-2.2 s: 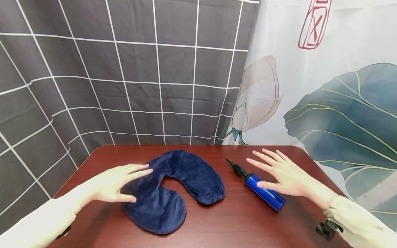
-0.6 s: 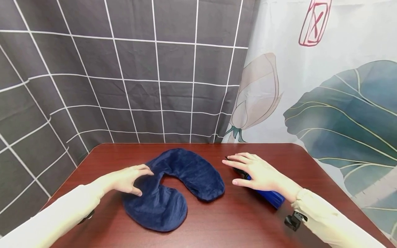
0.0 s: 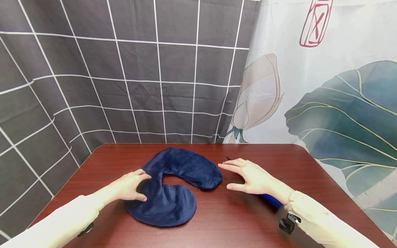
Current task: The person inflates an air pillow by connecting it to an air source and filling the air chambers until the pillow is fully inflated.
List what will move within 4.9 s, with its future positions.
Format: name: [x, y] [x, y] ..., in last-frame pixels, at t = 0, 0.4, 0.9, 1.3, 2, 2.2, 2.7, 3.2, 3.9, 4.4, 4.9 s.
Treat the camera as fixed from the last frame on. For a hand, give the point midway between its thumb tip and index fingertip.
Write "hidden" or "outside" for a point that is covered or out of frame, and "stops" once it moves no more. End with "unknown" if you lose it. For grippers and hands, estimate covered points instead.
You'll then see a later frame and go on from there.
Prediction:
navy blue U-shaped neck pillow: [154, 172] [152, 176] [153, 181] [155, 181] [155, 183] [156, 183] [159, 188] [163, 189] [167, 188] stops
left hand: [151, 190] [151, 193] [153, 195] [157, 196] [149, 190] [151, 192] [160, 197] [170, 199] [179, 196] [161, 171] [155, 174]
right hand: [226, 177] [224, 181] [222, 185] [221, 188] [220, 190] [221, 190] [222, 190] [224, 188] stops

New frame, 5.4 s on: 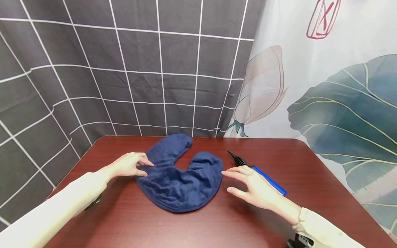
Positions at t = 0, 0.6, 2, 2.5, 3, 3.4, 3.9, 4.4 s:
navy blue U-shaped neck pillow: [169, 183] [171, 184] [179, 187] [182, 188] [183, 188] [184, 188] [186, 188] [188, 186]
left hand: [152, 171] [148, 177] [160, 192] [165, 195] [162, 183] [160, 185] [161, 186] [163, 190]
right hand: [227, 183] [226, 184] [215, 198] [216, 200] [217, 200] [215, 204] [210, 205] [206, 205]

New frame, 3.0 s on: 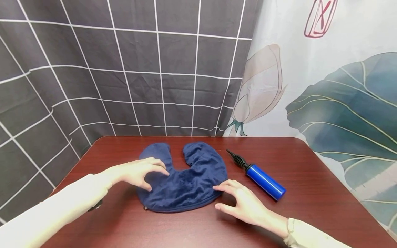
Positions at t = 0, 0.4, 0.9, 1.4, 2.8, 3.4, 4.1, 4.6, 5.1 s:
navy blue U-shaped neck pillow: [183, 187] [183, 187] [186, 187] [188, 186] [197, 175] [202, 171] stops
left hand: [161, 183] [160, 184] [161, 186] [163, 190] [183, 188] [192, 185] [200, 201] [192, 203] [193, 204]
right hand: [217, 199] [214, 202] [210, 204] [205, 203] [203, 202] [212, 198] [216, 200] [215, 202] [214, 203]

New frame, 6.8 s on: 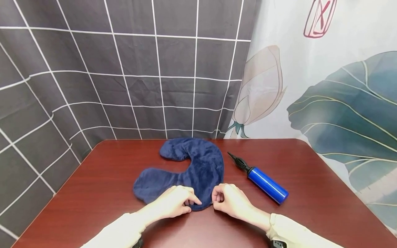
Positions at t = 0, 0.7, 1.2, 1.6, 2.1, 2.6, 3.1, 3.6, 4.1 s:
left hand: [198, 209] [196, 208] [193, 210] [189, 211] [181, 212] [202, 209] [200, 209] [196, 213] [192, 217]
right hand: [218, 204] [219, 203] [224, 197] [226, 192] [220, 196] [219, 196] [219, 195] [221, 191] [225, 183]

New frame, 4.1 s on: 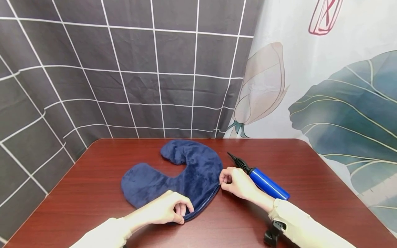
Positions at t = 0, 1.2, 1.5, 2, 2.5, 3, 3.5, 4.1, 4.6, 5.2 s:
navy blue U-shaped neck pillow: [198, 179] [190, 181] [186, 181] stops
left hand: [191, 220] [184, 223] [183, 223] [182, 224] [182, 223] [183, 224] [182, 223] [182, 223] [185, 221] [185, 221]
right hand: [225, 185] [210, 176] [204, 175] [206, 171] [210, 167] [211, 161] [210, 158] [209, 157] [205, 167] [204, 169]

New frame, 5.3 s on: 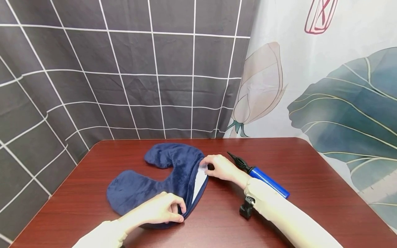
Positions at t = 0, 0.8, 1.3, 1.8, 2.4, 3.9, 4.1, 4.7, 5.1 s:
left hand: [185, 220] [188, 208] [194, 184] [198, 187] [189, 181] [178, 184] stops
right hand: [205, 169] [205, 172] [205, 172] [206, 172] [205, 173] [205, 172] [206, 172] [195, 176] [189, 182]

